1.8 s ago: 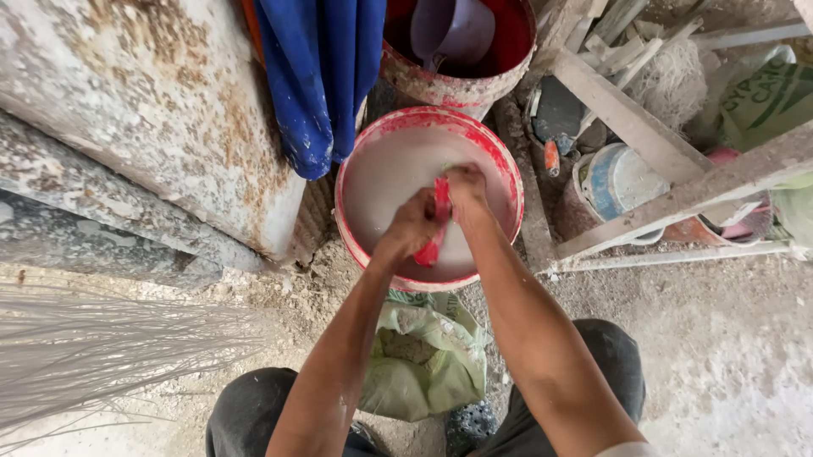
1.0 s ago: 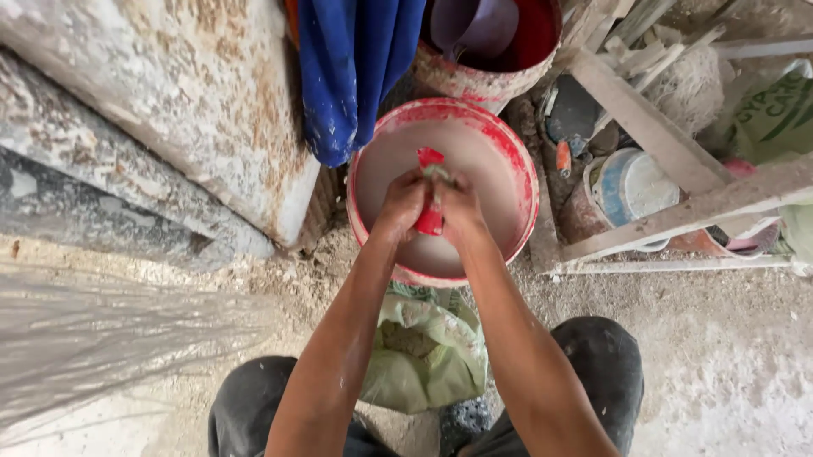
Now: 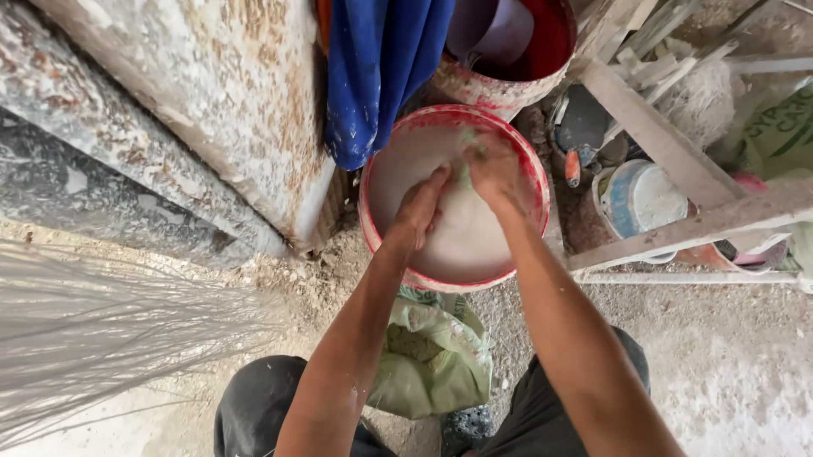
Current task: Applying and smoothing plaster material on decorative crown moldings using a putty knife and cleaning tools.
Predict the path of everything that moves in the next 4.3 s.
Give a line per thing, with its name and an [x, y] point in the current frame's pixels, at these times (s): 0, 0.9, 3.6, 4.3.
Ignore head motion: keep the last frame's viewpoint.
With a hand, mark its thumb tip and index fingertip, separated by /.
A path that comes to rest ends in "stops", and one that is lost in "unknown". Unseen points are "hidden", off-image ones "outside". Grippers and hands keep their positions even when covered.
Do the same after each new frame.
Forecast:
red plastic scraper: [433, 197] [407, 206] outside outside
green scrub pad: [466, 155] [474, 134] [590, 277] [590, 277]
left hand: [445, 164]/[454, 187] [413, 210]/[419, 203] outside [636, 389]/[597, 380]
right hand: [466, 147]/[468, 137] [469, 129]/[488, 116] outside outside

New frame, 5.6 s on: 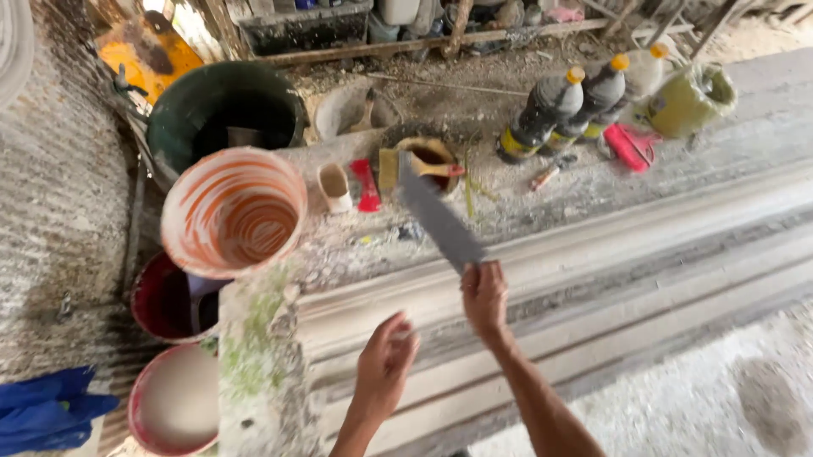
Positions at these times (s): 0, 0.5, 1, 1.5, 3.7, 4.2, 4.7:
dark gray flat sheet: [438, 216] [513, 84] [111, 218] stops
blue shirt: [51, 409] [51, 409] [51, 409] [51, 409] hidden outside outside
right hand: [470, 265]/[473, 272] [500, 141]/[499, 134] [454, 264]/[468, 247] outside unknown

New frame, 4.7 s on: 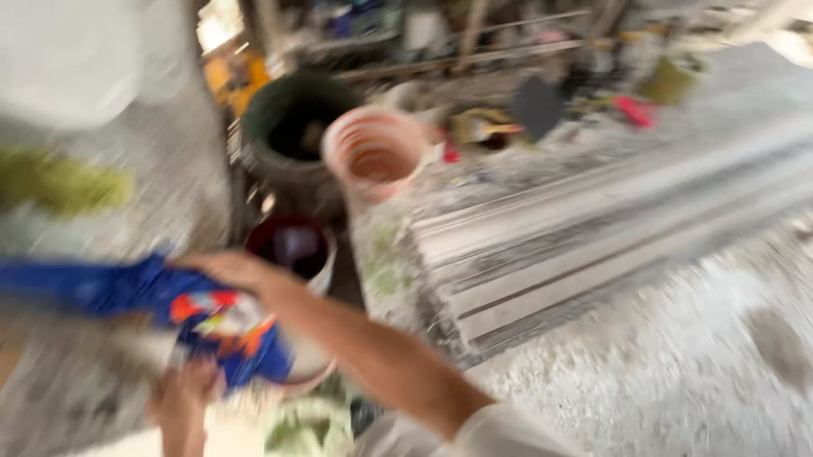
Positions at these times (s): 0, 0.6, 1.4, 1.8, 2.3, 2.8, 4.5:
blue shirt: [178, 302] [218, 285] [231, 294] [243, 295] [307, 321] [261, 292] [335, 351]
left hand: [249, 446]/[249, 414] [300, 332]/[288, 301] [250, 339]/[261, 326] [263, 316]/[280, 301] [239, 348]/[289, 294] [291, 289]/[271, 289] unknown
right hand: [200, 268]/[184, 267] [241, 304]/[267, 284] [232, 302]/[251, 275] [247, 297]/[247, 319] [244, 163]/[253, 172] [257, 269]/[260, 267] [474, 418]/[476, 408]

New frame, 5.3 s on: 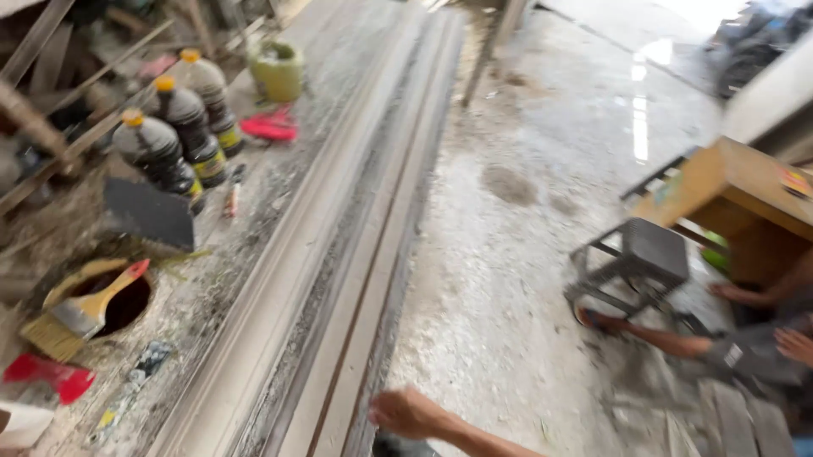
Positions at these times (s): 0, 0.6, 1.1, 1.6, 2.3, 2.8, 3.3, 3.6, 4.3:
putty knife: [234, 190] [256, 148] [281, 212] [325, 321] [308, 369] [292, 398] [344, 354] [329, 381] [314, 445]
long molding mold with a brown stripe: [381, 248] [381, 248] [381, 248] [381, 248] [381, 248] [390, 283] [420, 291] [419, 291] [406, 295]
right hand: [371, 409]/[374, 411] [257, 169]/[252, 171] [305, 221]/[300, 222] [338, 315]/[330, 316] [315, 363]/[309, 360] [301, 395]/[281, 401] [357, 328]/[346, 338] [343, 356]/[334, 369] [325, 411]/[318, 422]

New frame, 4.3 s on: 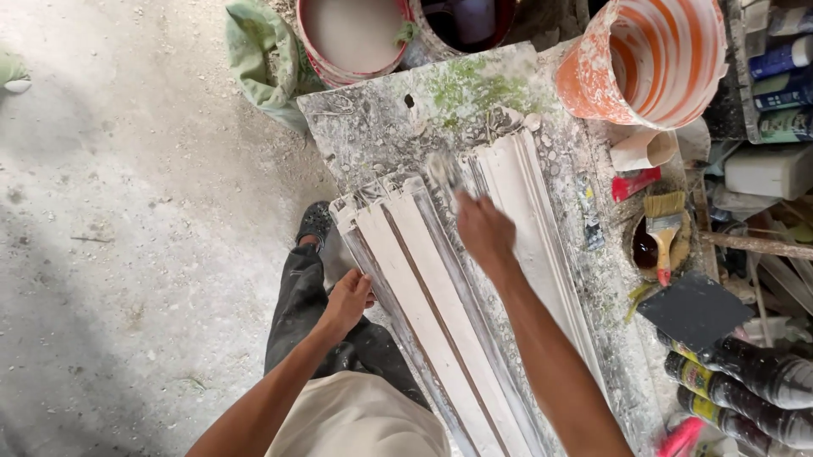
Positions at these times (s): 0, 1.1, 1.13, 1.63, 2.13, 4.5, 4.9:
putty knife: [448, 182] [468, 169] [463, 158] [470, 193] [522, 256] [538, 381] [529, 347]
long molding mold with a brown stripe: [438, 330] [442, 325] [438, 325] [439, 324] [472, 328] [499, 337] [499, 337]
left hand: [367, 276]/[373, 282] [372, 276]/[378, 285] [371, 275]/[379, 283] [371, 275]/[378, 283] [394, 261]/[396, 275] unknown
right hand: [464, 212]/[460, 199] [480, 204]/[478, 190] [478, 191]/[475, 177] [487, 226]/[484, 211] [524, 293]/[532, 277] [519, 411]/[533, 403] [514, 375]/[527, 367]

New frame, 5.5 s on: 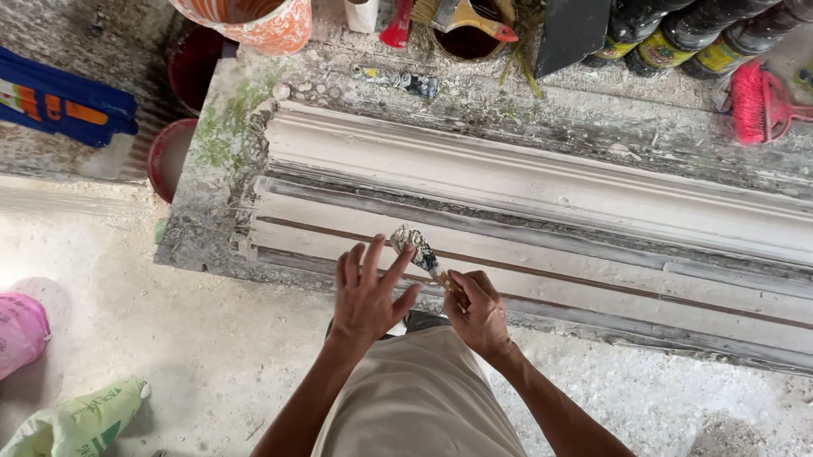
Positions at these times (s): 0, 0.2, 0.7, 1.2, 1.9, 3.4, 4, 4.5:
putty knife: [428, 261] [422, 255] [403, 242] [248, 212] [288, 230] [254, 239] [300, 227] [421, 326]
left hand: [411, 284]/[399, 248] [420, 273]/[404, 236] [390, 276]/[374, 240] [275, 323]/[239, 317] [227, 287]/[224, 277] [217, 274]/[246, 278] [221, 290]/[238, 295] [311, 297]/[319, 299]
right hand: [448, 291]/[452, 273] [445, 285]/[449, 268] [423, 272]/[426, 254] [267, 227]/[267, 212] [301, 240]/[300, 231] [264, 235]/[269, 228] [308, 238]/[323, 244] [415, 360]/[423, 351]

